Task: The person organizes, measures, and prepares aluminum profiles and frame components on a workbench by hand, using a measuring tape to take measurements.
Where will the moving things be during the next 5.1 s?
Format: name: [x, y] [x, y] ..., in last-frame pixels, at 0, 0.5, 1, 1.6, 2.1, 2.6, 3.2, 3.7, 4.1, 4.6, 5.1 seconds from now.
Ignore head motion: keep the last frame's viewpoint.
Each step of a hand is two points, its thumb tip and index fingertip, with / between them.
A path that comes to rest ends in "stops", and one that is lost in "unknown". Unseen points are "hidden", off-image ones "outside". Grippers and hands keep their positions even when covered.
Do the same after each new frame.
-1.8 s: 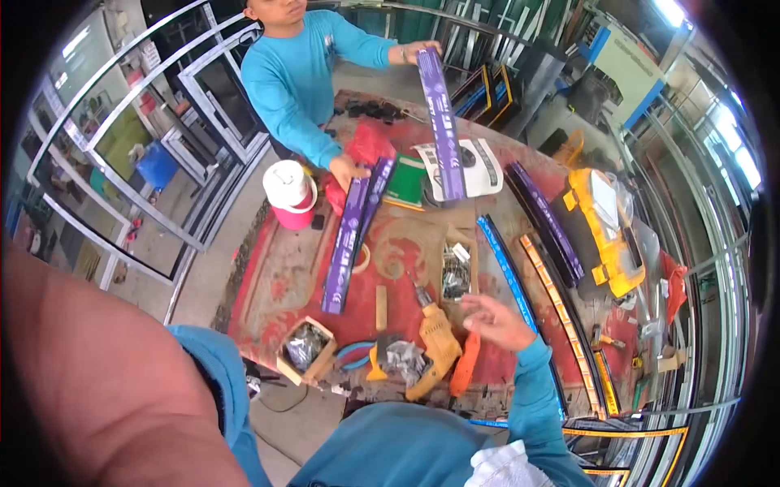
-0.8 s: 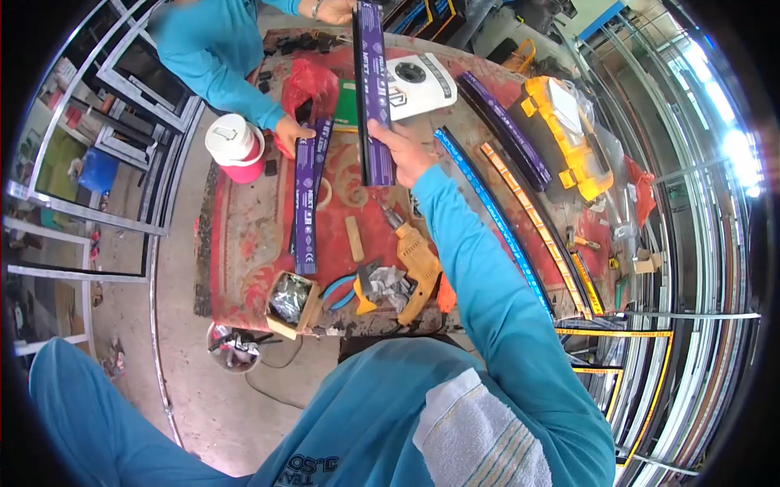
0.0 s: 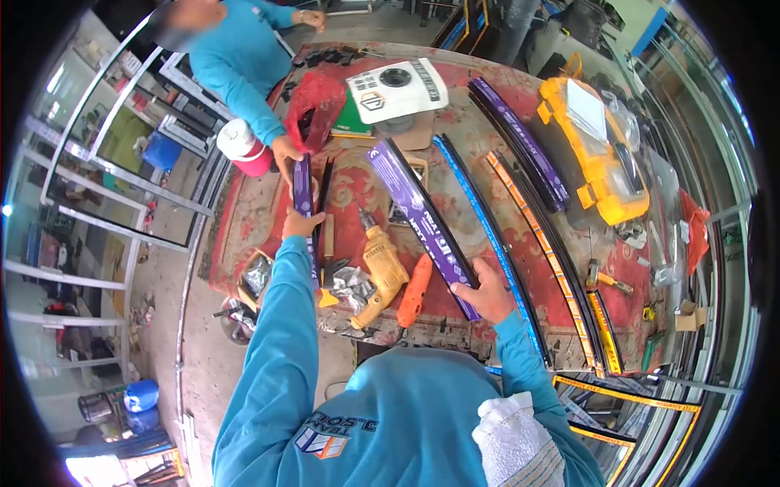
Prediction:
short purple-wrapped aluminum profile: [428, 226] [524, 268] [563, 268] [626, 320] [610, 340] [610, 350] [605, 336] [584, 324] [407, 296] [200, 284] [200, 294]
pair of short purple-wrapped aluminum profiles: [307, 217] [321, 208] [347, 211] [538, 256] [546, 273] [533, 273] [538, 269] [545, 272] [545, 272] [545, 272] hidden
left hand: [323, 215]/[292, 208] [326, 225]/[302, 215] [341, 221]/[333, 205] [524, 250]/[543, 244] [551, 263]/[549, 264] [545, 265]/[526, 265] [548, 272]/[538, 280] [563, 290]/[565, 312] [433, 301]/[433, 291] [249, 311]/[250, 304] [231, 327]/[231, 320]
right hand: [455, 286]/[458, 268] [507, 333]/[505, 310] [537, 329]/[513, 312] [570, 364]/[548, 340] [576, 390]/[551, 370] [579, 399]/[557, 381] [575, 388]/[553, 371] [565, 370]/[533, 356] [454, 331]/[442, 334] [323, 260]/[325, 258] [306, 121]/[305, 112]

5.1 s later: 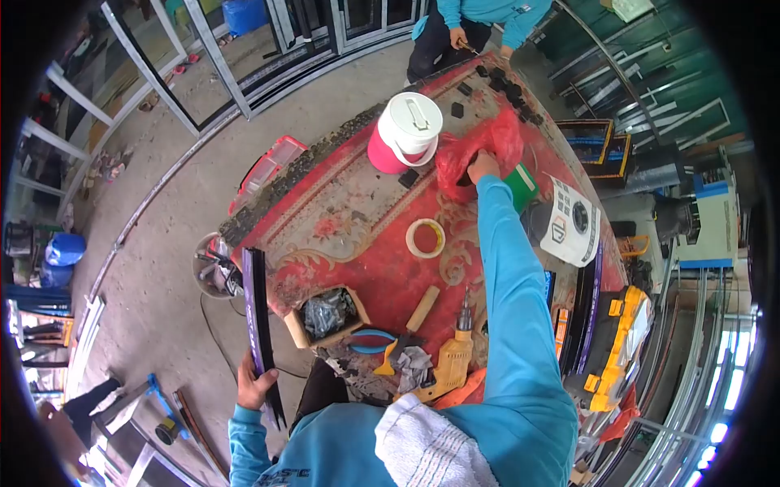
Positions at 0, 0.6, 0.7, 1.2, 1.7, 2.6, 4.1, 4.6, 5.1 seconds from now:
short purple-wrapped aluminum profile: [260, 335] [263, 320] [262, 321] [276, 332] [274, 312] [279, 310] [505, 218] [484, 205] [479, 204]
red plastic bag: [478, 156] [478, 157] [480, 156] [479, 153] [478, 152] [478, 157] [517, 178] [489, 163] [493, 159]
handful of black and blue plastic fittings: hidden hidden hidden hidden hidden [482, 167] [484, 254] [468, 386] [452, 411]
left hand: [275, 374]/[265, 347] [279, 358]/[269, 334] [280, 361]/[270, 334] [295, 370]/[283, 346] [292, 352]/[282, 328] [299, 349]/[284, 322] [494, 209]/[496, 218] [472, 192]/[462, 179] [468, 195]/[455, 185]
right hand: [474, 160]/[478, 147] [482, 167]/[487, 158] [489, 170]/[491, 163] [464, 168]/[479, 140] [461, 168]/[469, 142] [479, 155]/[485, 144] [493, 228]/[487, 235] [481, 364]/[480, 353] [460, 394]/[460, 383]

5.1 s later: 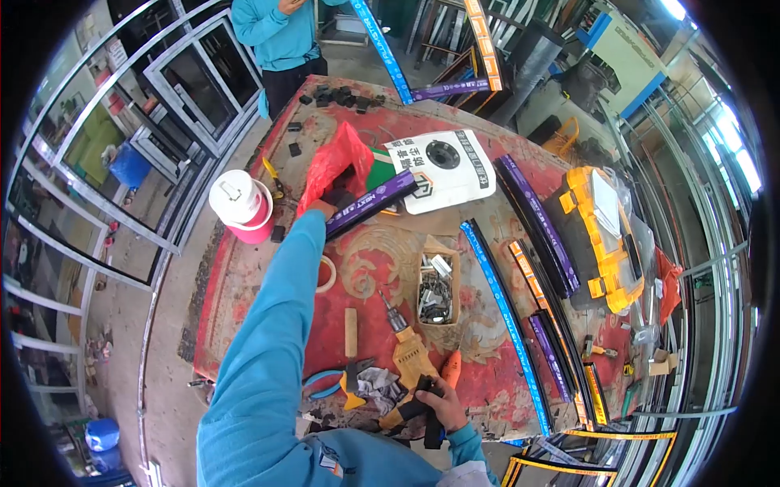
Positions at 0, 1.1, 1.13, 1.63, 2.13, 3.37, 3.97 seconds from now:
short purple-wrapped aluminum profile: [356, 212] [334, 235] [333, 233] [315, 210] [367, 343] [533, 390] [555, 387]
red plastic bag: [336, 168] [319, 183] stops
handful of black and blue plastic fittings: [425, 412] [423, 426] [425, 426] [453, 450] [499, 458] [603, 376] [610, 375]
black and blue plastic fitting: hidden [323, 207] [324, 205] [306, 190] [468, 357] hidden [629, 377]
left hand: [339, 212]/[326, 211] [328, 220]/[302, 219] [328, 219]/[304, 220] [308, 191]/[301, 183] [426, 334]/[440, 325] [515, 374]/[510, 381] [540, 368]/[539, 380]
right hand: [421, 392]/[421, 381] [417, 413]/[422, 397] [418, 415]/[422, 399] [456, 439]/[462, 421] [512, 448]/[505, 429] [611, 377]/[607, 375] [622, 369]/[618, 370]

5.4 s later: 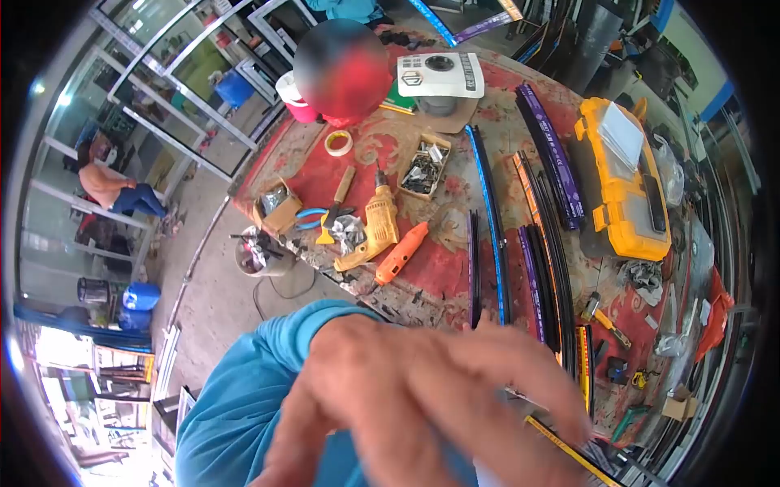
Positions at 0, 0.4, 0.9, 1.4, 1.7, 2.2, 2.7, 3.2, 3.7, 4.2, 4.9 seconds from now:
short purple-wrapped aluminum profile: [473, 273] [466, 256] [466, 231] stops
small black corner connector: hidden hidden [316, 113] [316, 113] [315, 111] [316, 110] [303, 126] [301, 125] [294, 114] [289, 115] [286, 124]
small black corner connector: hidden hidden [352, 70] [352, 70] [352, 70] [352, 70] [352, 70] [349, 74] [311, 104] [300, 115] [297, 126]
left hand: [302, 448]/[513, 455] [173, 237]/[218, 190] [321, 145]/[331, 145] [324, 124]/[319, 114] [321, 123]/[318, 116] [321, 119]/[321, 116] [310, 138]/[309, 134] [309, 139]/[306, 132] [301, 123]/[306, 122] [297, 124]/[304, 122] [294, 130]/[303, 133]
right hand: [465, 325]/[484, 315] [439, 289]/[455, 275] [447, 221]/[452, 212] [447, 216]/[451, 206] [448, 217]/[453, 207] [448, 217]/[452, 207] [331, 65]/[332, 64] [347, 78]/[347, 72] [307, 112]/[319, 97] [298, 127]/[307, 110] [293, 140]/[299, 123]

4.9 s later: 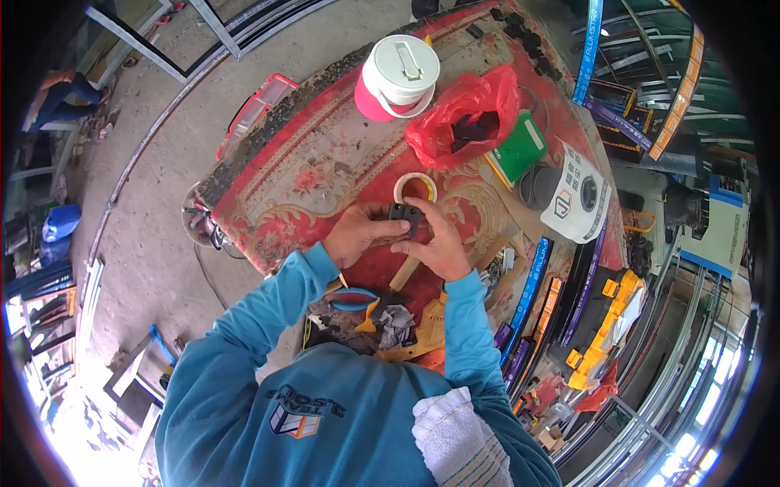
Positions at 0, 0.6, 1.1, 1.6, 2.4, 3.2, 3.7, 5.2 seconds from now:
small black corner connector: [397, 214] [395, 205] [374, 161] [375, 159] [374, 149] [357, 185] [350, 180] [353, 178]
small black corner connector: [412, 219] [405, 207] [379, 162] [379, 166] [374, 164] [366, 194] stops
small black corner connector: [475, 32] [475, 32] [475, 32] [476, 31] [440, 153] [374, 204] stops
left hand: [403, 225]/[404, 215] [412, 211]/[419, 212] [386, 177]/[381, 159] [386, 176]/[381, 155] [381, 156]/[381, 159] [368, 196]/[357, 199] [352, 162]/[355, 191] [351, 166]/[351, 185]
right hand: [396, 246]/[408, 200] [393, 235]/[404, 195] [495, 118]/[500, 100] [472, 31]/[483, 23] [440, 160]/[444, 139] [380, 201]/[381, 191] [384, 208]/[388, 181] [535, 68]/[547, 74]

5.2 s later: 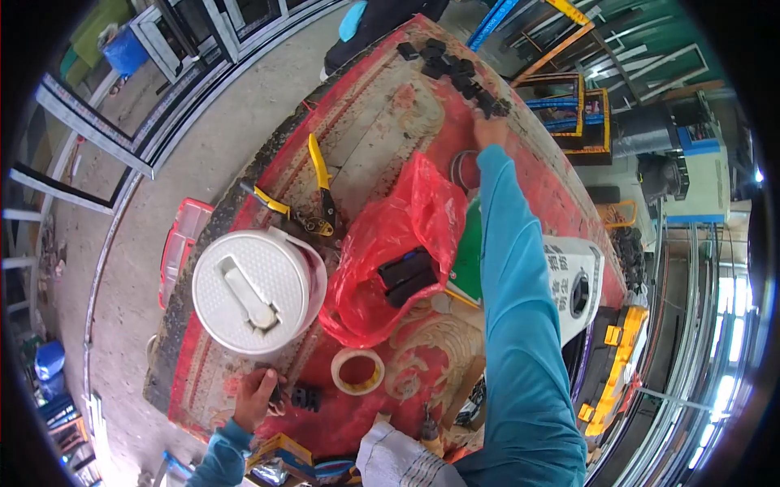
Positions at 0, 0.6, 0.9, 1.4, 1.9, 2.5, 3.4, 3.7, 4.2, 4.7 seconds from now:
small black corner connector: [275, 394] [275, 395] [275, 392] [272, 386] [274, 393] [321, 442] outside outside outside outside
small black corner connector: [300, 397] [300, 397] [300, 397] [300, 397] [300, 397] [343, 439] outside outside outside outside
small black corner connector: [312, 401] [312, 401] [312, 401] [312, 401] [312, 401] [356, 443] outside outside outside outside
small black corner connector: [487, 107] [468, 126] [472, 129] [348, 382] [341, 420] [366, 450] outside outside outside outside
left hand: [270, 370]/[282, 382] [269, 369]/[282, 381] [271, 367]/[283, 379] [261, 367]/[283, 383] [269, 377]/[285, 377] [327, 428]/[340, 423] outside outside outside outside
right hand: [475, 110]/[492, 112] [467, 129]/[475, 119] [473, 133]/[478, 121] [350, 396]/[346, 365] [337, 431]/[333, 400] [352, 455]/[357, 435] outside outside outside outside

